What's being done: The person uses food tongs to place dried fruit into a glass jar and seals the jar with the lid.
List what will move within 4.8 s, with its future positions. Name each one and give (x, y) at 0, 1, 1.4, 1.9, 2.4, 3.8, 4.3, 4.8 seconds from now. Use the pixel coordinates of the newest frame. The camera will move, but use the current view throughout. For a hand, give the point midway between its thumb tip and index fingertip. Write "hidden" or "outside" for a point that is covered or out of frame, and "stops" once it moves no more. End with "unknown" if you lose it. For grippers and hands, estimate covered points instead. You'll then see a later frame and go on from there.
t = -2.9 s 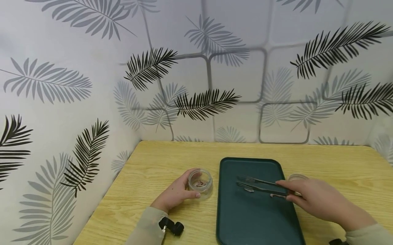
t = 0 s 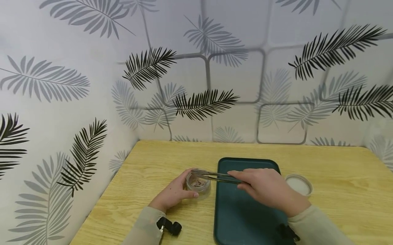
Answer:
metal food tongs: (228, 178) (264, 185) (291, 195) (303, 201) (302, 194) (229, 176) (226, 177) (239, 175)
dried fruit piece: (273, 196) (273, 196) (273, 196) (273, 196) (276, 192) (203, 174) hidden hidden
right hand: (230, 176) (263, 183) (291, 193) (304, 196) (305, 193) (233, 174) (230, 175) (242, 173)

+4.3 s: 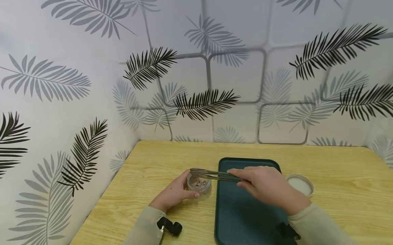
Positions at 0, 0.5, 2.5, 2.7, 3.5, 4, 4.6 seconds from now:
metal food tongs: (227, 176) (239, 175) hidden (335, 195) stops
round white jar lid: (300, 185) (300, 185) (300, 185) (300, 185) (297, 179) (295, 175) (292, 177)
right hand: (230, 174) (242, 173) unknown

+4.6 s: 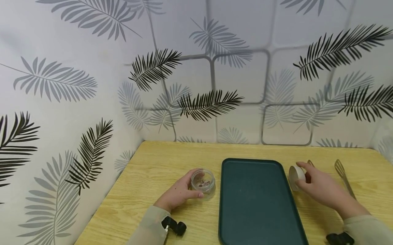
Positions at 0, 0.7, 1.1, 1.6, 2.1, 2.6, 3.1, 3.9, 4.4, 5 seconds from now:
round white jar lid: (297, 178) (294, 178) (286, 174) (249, 175) (220, 180) (214, 183) (214, 182) (214, 184) (213, 183) (210, 181)
right hand: (287, 168) (282, 169) (273, 164) (239, 168) (214, 174) (209, 177) (211, 174) (214, 174) (209, 178) (208, 174)

